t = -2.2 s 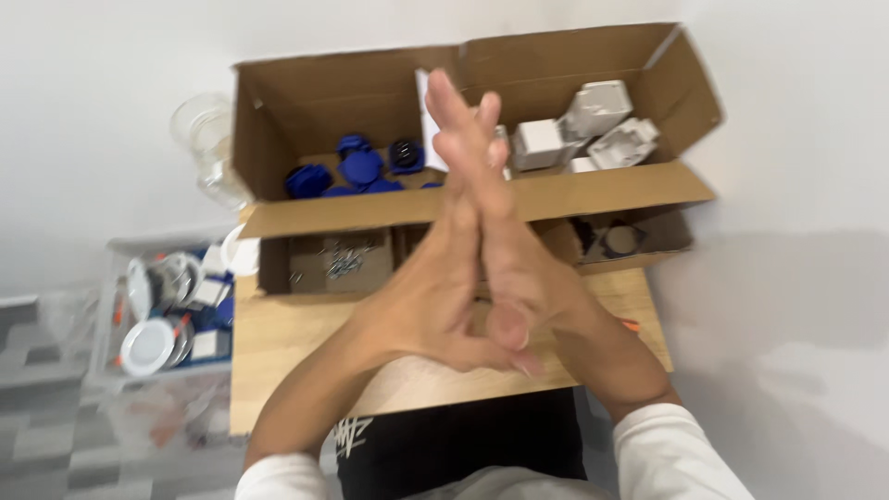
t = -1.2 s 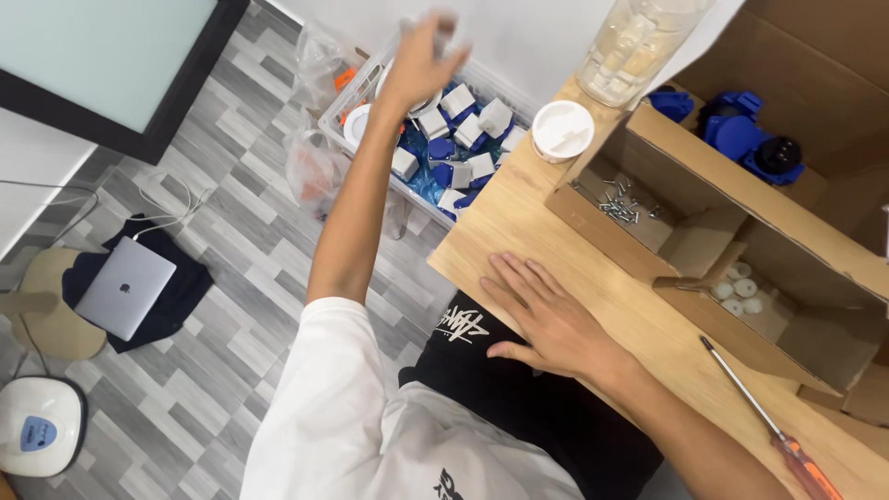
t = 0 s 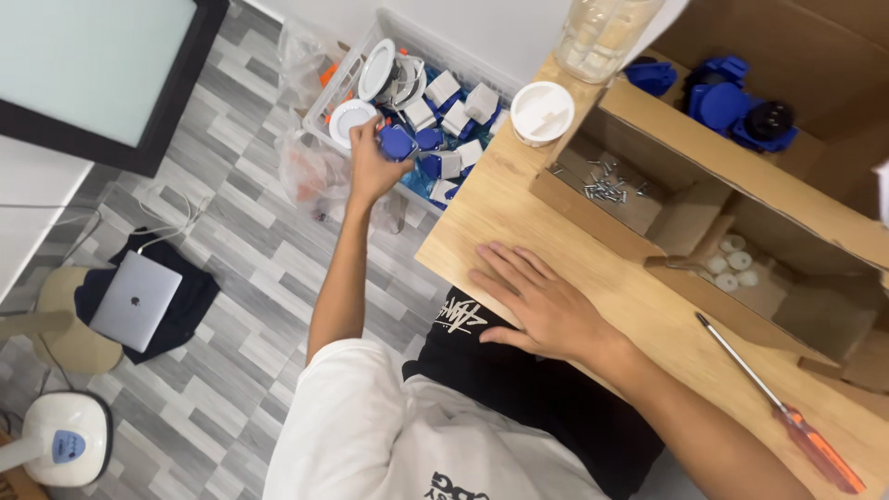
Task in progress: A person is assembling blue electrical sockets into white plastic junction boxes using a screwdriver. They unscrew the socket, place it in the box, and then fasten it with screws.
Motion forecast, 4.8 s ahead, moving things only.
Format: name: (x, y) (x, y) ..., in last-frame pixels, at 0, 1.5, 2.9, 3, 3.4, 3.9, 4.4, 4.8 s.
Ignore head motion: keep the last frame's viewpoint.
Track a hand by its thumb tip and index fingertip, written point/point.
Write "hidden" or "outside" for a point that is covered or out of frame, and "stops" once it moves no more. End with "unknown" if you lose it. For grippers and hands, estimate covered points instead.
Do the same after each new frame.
white junction box with blue socket: (396, 143) (696, 373) (707, 381) (705, 382) (705, 383) (708, 385) (665, 350) (621, 315)
orange-handled screwdriver: (778, 406) (778, 406) (778, 406) (778, 406) (778, 406) (778, 406) (778, 406) (760, 414)
small white plastic cap: hidden (652, 349) (660, 326) (671, 323) (687, 308) hidden hidden hidden
left hand: (405, 166)/(386, 120) (681, 391)/(694, 347) (693, 365)/(701, 343) (701, 356)/(718, 340) (740, 353)/(741, 317) (739, 335)/(758, 329) (614, 358)/(686, 371) (595, 349)/(649, 310)
right hand: (478, 343)/(465, 272) (630, 368)/(672, 330) (631, 371)/(680, 331) (632, 372)/(680, 332) (633, 374)/(680, 333) (666, 402)/(723, 375) (787, 449)/(828, 440) (809, 472)/(849, 481)

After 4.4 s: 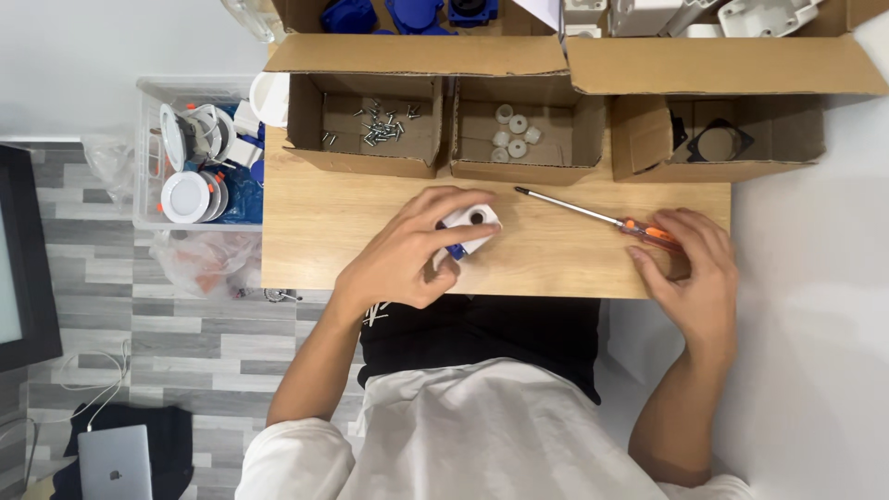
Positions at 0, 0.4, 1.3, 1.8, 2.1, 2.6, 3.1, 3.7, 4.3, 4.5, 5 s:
white junction box with blue socket: (468, 229) (434, 222) (461, 223) stops
orange-handled screwdriver: (617, 222) (635, 230) (593, 257) (587, 259) stops
left hand: (442, 261)/(496, 235) (439, 262)/(453, 203) (488, 249)/(462, 205) stops
right hand: (636, 246)/(656, 219) (664, 253)/(688, 242) (658, 268)/(664, 260) (644, 267)/(644, 262) (636, 275)/(644, 257) (636, 281)/(640, 245) (637, 269)/(640, 255) (640, 261)/(637, 251) (640, 258)/(626, 257) (636, 273)/(637, 258) (643, 260)/(630, 256)

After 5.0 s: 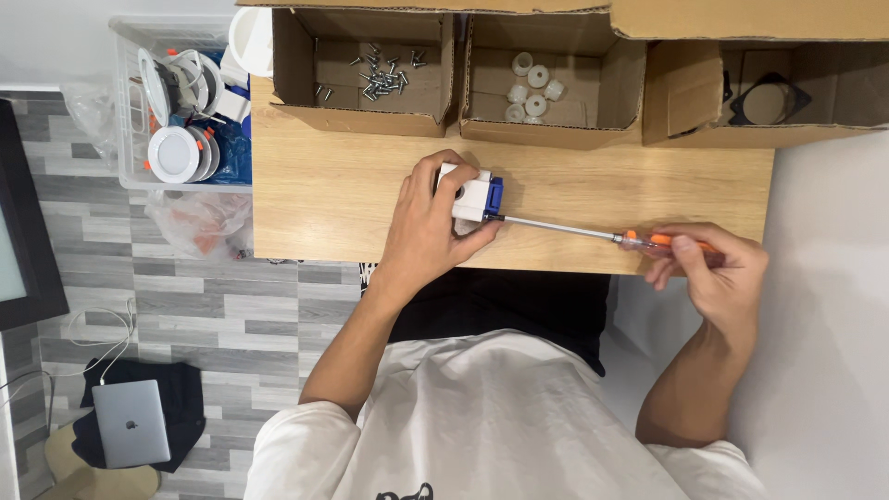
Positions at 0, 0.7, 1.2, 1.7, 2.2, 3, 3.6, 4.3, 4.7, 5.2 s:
orange-handled screwdriver: (614, 236) (614, 235) (618, 237) (618, 242) (616, 242) (620, 239) (619, 238) (629, 245) (637, 242) (638, 239)
left hand: (501, 225)/(475, 172) (502, 223)/(475, 172) (502, 223)/(475, 172) (500, 226)/(474, 171) (500, 225)/(474, 171) (501, 226)/(475, 172) (501, 225)/(474, 172) (506, 233)/(498, 208) (430, 146)/(426, 149) (418, 100)/(380, 96)
right hand: (675, 238)/(660, 232) (677, 228)/(659, 233) (656, 259)/(676, 253) (658, 259)/(675, 244) (676, 245)/(662, 243) (672, 249)/(676, 240) (664, 252)/(671, 240) (674, 269)/(698, 271) (684, 270)/(707, 270) (686, 267)/(712, 264)

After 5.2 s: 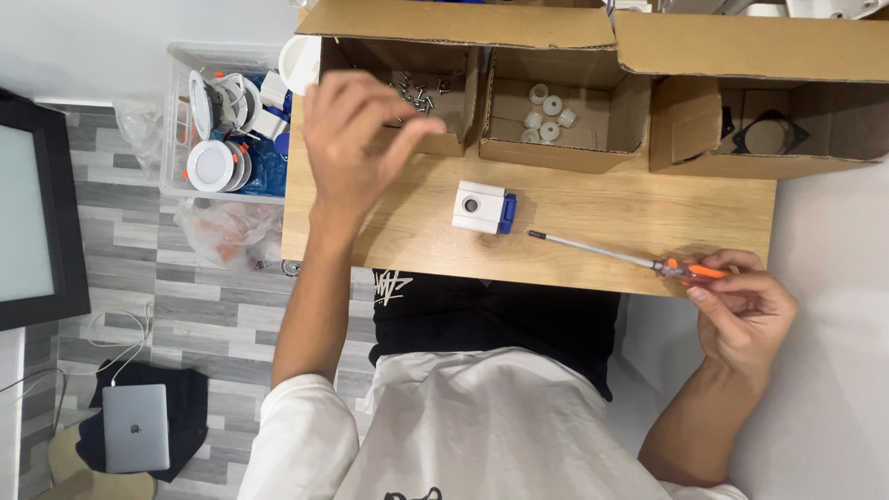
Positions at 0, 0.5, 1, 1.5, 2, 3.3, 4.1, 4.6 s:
white junction box with blue socket: (483, 208) (490, 212) (505, 207) stops
left hand: (447, 124)/(414, 119) (507, 244)/(503, 188) (519, 232)/(519, 204) (511, 236)/(525, 208) (527, 240)/(524, 212) stops
right hand: (692, 291)/(717, 288) (737, 272)/(738, 263) (734, 267)/(735, 262) (720, 263)/(722, 258) (696, 260)/(687, 264) (678, 275)/(688, 270) (674, 276)/(697, 255) (681, 271)/(694, 261)

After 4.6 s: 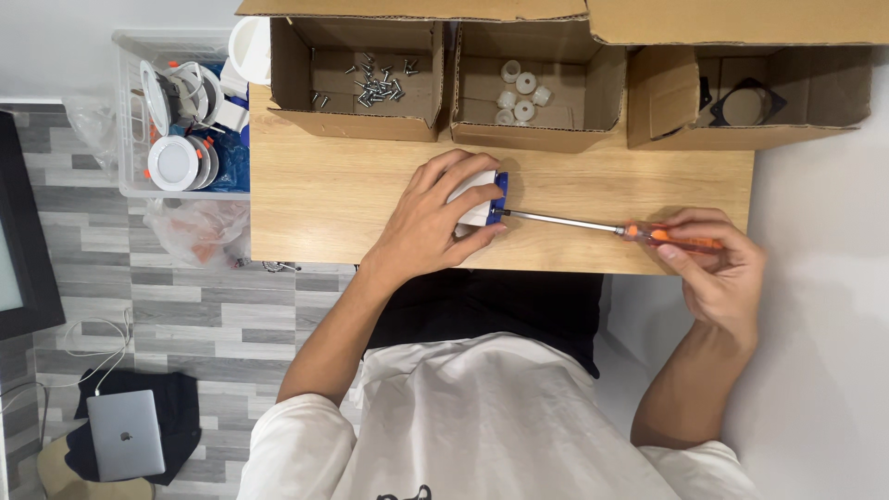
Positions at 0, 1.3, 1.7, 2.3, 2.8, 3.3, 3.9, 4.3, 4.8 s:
orange-handled screwdriver: (617, 229) (616, 234) (614, 235) (615, 234) (618, 236) (616, 239) (615, 241) (624, 241) (634, 240)
left hand: (503, 225)/(499, 196) (503, 225)/(496, 197) (504, 225)/(497, 196) (504, 224)/(498, 196) (502, 225)/(496, 196) (503, 225)/(495, 196) (500, 221)/(496, 195) (498, 222)/(496, 197) (457, 195)/(467, 201)
right hand: (662, 248)/(675, 236) (666, 252)/(673, 237) (676, 237)/(667, 234) (688, 250)/(666, 227) (664, 263)/(686, 248) (663, 262)/(675, 256) (680, 246)/(663, 239) (669, 265)/(686, 267) (681, 265)/(704, 268)

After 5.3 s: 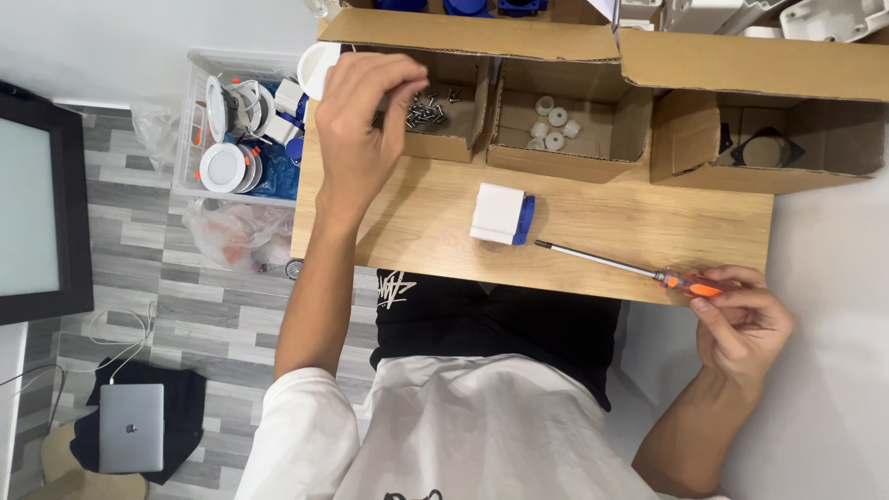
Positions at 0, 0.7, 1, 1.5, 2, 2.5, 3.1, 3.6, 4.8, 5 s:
white junction box with blue socket: (501, 215) (501, 215) (501, 215) (508, 221) (510, 225) (514, 226) stops
left hand: (422, 79)/(424, 79) (542, 490)/(554, 483) (512, 288)/(547, 287) (520, 257)/(526, 202) (528, 250)/(525, 232) (528, 248)/(531, 233) (527, 247)/(532, 233) stops
right hand: (695, 301)/(716, 304) (711, 300)/(729, 286) (737, 298)/(747, 285) (733, 292)/(738, 283) (726, 301)/(731, 288) (716, 289)/(710, 284) (683, 296)/(701, 282) (701, 275)/(679, 276) (682, 300)/(709, 282) (704, 274)/(689, 277)

